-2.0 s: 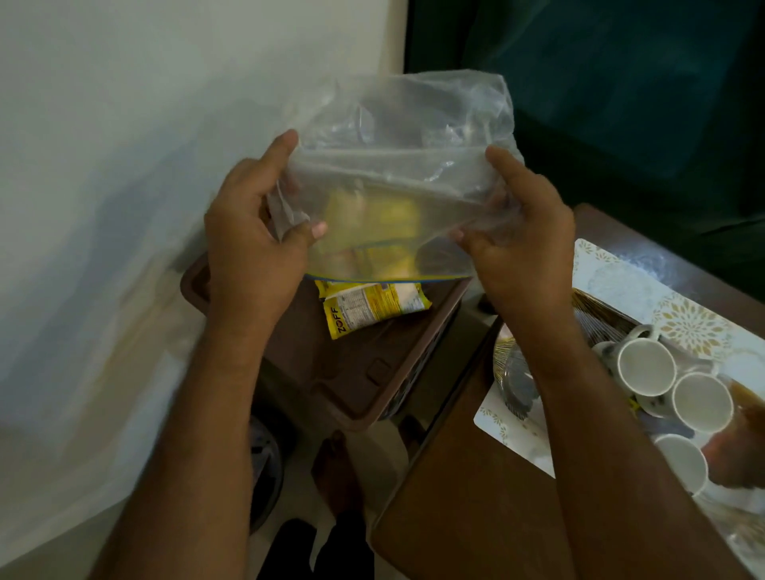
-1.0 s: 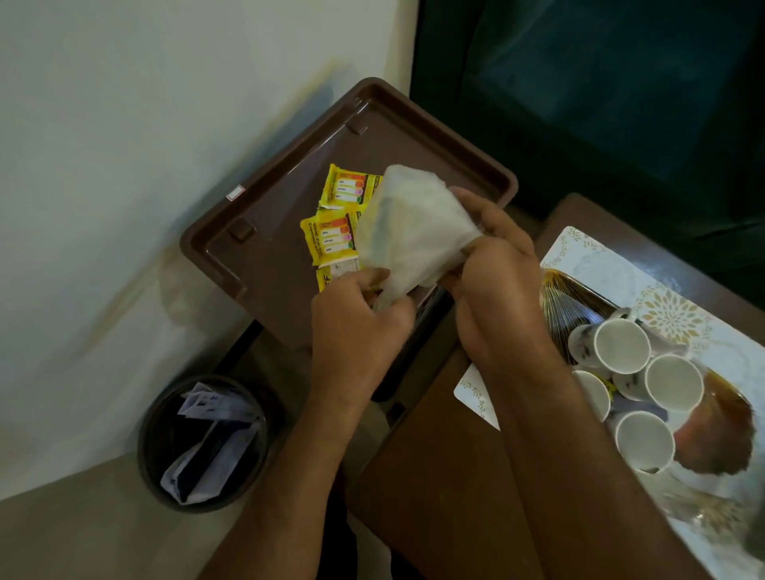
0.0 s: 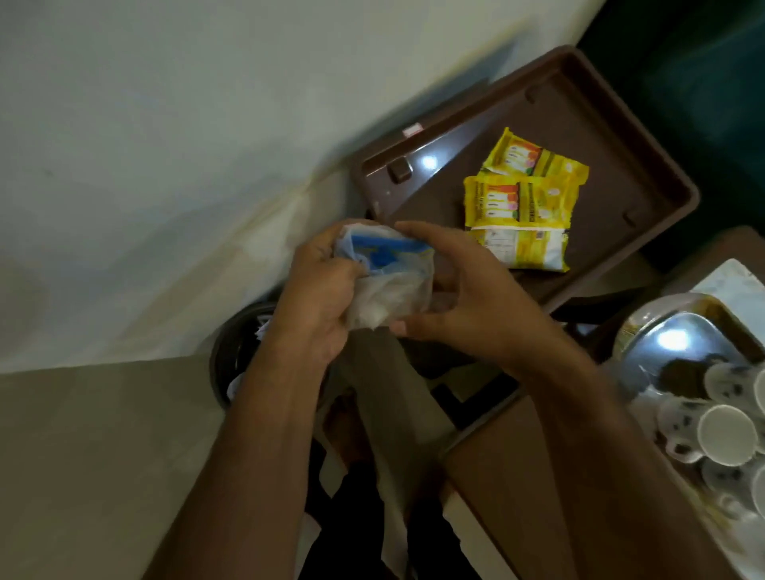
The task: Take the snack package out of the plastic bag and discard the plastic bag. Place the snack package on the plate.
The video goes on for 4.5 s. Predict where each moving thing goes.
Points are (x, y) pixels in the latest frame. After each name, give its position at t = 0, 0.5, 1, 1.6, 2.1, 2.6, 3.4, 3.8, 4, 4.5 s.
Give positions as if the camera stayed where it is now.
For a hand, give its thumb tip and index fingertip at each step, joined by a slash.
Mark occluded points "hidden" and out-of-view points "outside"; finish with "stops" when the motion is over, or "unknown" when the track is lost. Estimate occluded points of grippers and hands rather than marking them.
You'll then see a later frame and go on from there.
clear plastic zip bag: (385, 275) (281, 320) (283, 368) (290, 357) (311, 338) stops
yellow Zoff soya chunks packet: (520, 222) (520, 222) (520, 222) (520, 222) (520, 222) (520, 222) (515, 223) (531, 201) (538, 195) (497, 249)
left hand: (363, 268)/(387, 236) (283, 338)/(270, 310) (270, 371)/(267, 364) (281, 365)/(276, 349) (299, 328)/(278, 295) (410, 253)/(388, 212) (461, 187)/(474, 194) (467, 164)/(478, 168) (455, 152)/(481, 174) (446, 253)/(448, 209)
right hand: (391, 327)/(399, 233) (311, 305)/(304, 304) (295, 369)/(287, 356) (302, 359)/(302, 346) (312, 336)/(321, 284) (460, 250)/(478, 210) (591, 191)/(575, 199) (616, 199)/(600, 202) (624, 195)/(601, 205) (539, 258)/(547, 243)

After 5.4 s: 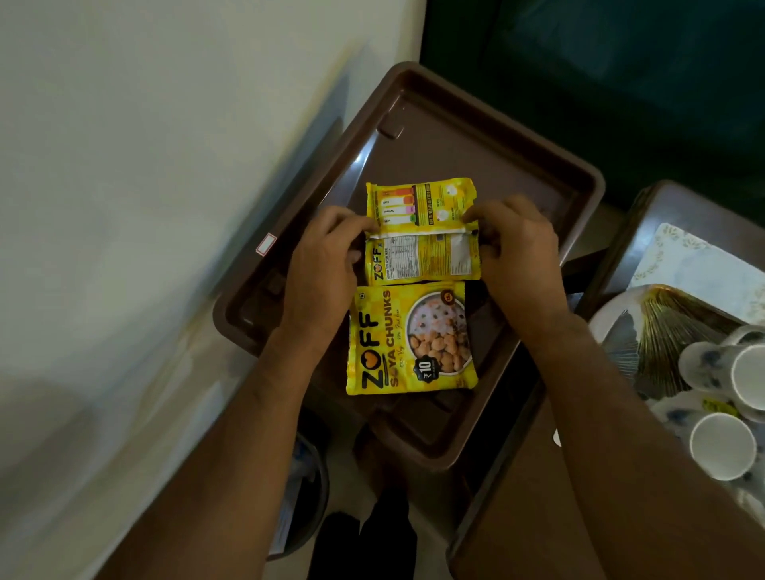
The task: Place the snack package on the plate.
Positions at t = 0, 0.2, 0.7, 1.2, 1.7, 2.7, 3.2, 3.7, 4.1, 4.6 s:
yellow Zoff soya chunks packet: (411, 338) (411, 338) (411, 338) (411, 338) (411, 338) (408, 340) (436, 272) (437, 268) (443, 270) (463, 249)
yellow Zoff soya chunks packet: (422, 231) (422, 228) (420, 177) (421, 204) (420, 191) (363, 212) (341, 225) (343, 262) (349, 276) (355, 265)
left hand: (349, 254)/(372, 226) (354, 237)/(371, 219) (346, 155)/(364, 169) (351, 179)/(368, 190) (383, 167)/(377, 176) (347, 217)/(347, 174) (324, 232)/(323, 188) (329, 265)/(327, 225) (331, 273)/(301, 231) (330, 263)/(280, 240)
right hand: (489, 245)/(473, 219) (490, 231)/(477, 216) (494, 156)/(483, 166) (491, 172)/(485, 196) (483, 205)/(464, 223) (433, 324)/(457, 263) (455, 271)/(505, 272) (433, 254)/(482, 258) (435, 265)/(454, 254) (468, 237)/(467, 239)

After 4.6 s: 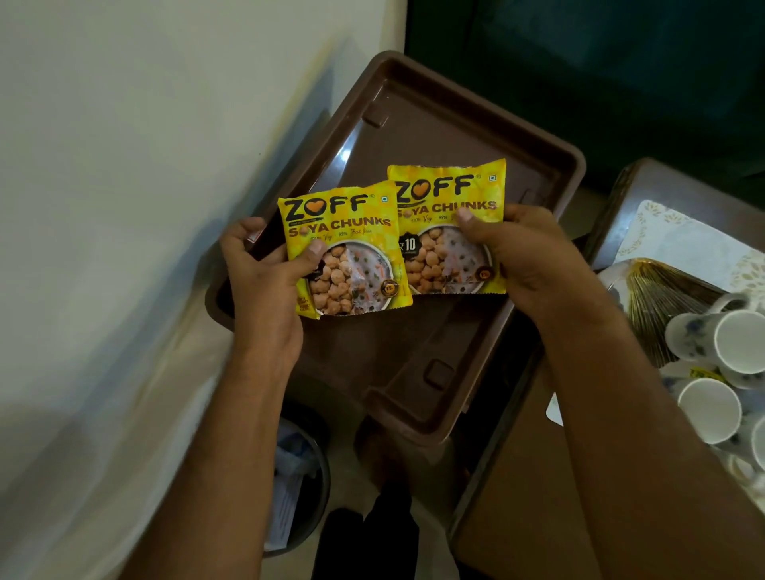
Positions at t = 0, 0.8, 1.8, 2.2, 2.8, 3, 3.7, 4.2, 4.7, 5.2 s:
yellow Zoff soya chunks packet: (449, 228) (529, 254) outside outside outside outside outside outside outside outside
yellow Zoff soya chunks packet: (345, 250) (386, 250) (680, 342) (686, 341) (634, 324) (615, 319) (607, 333) (619, 340) (615, 337) (658, 350)
left hand: (321, 248)/(271, 227) (368, 251)/(350, 220) (679, 333)/(665, 295) (683, 327)/(691, 300) (630, 313)/(639, 285) (614, 309)/(613, 280) (610, 321)/(605, 291) (619, 321)/(636, 296) (625, 320)/(597, 279) (748, 452)/(716, 385)
right hand: (455, 217)/(454, 220) (542, 242)/(535, 234) outside outside outside outside outside outside outside outside

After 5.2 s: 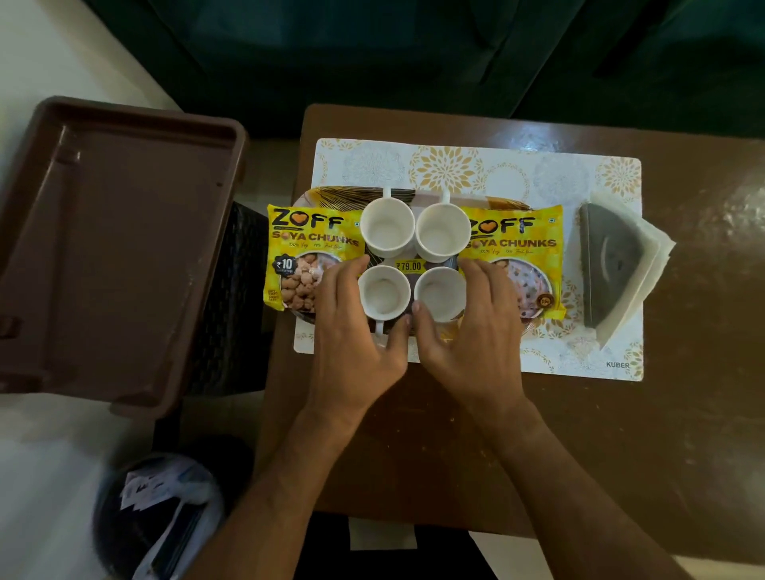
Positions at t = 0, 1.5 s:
left hand: (407, 310)/(366, 266) (357, 271)/(336, 233)
right hand: (421, 303)/(461, 265) (467, 271)/(501, 235)

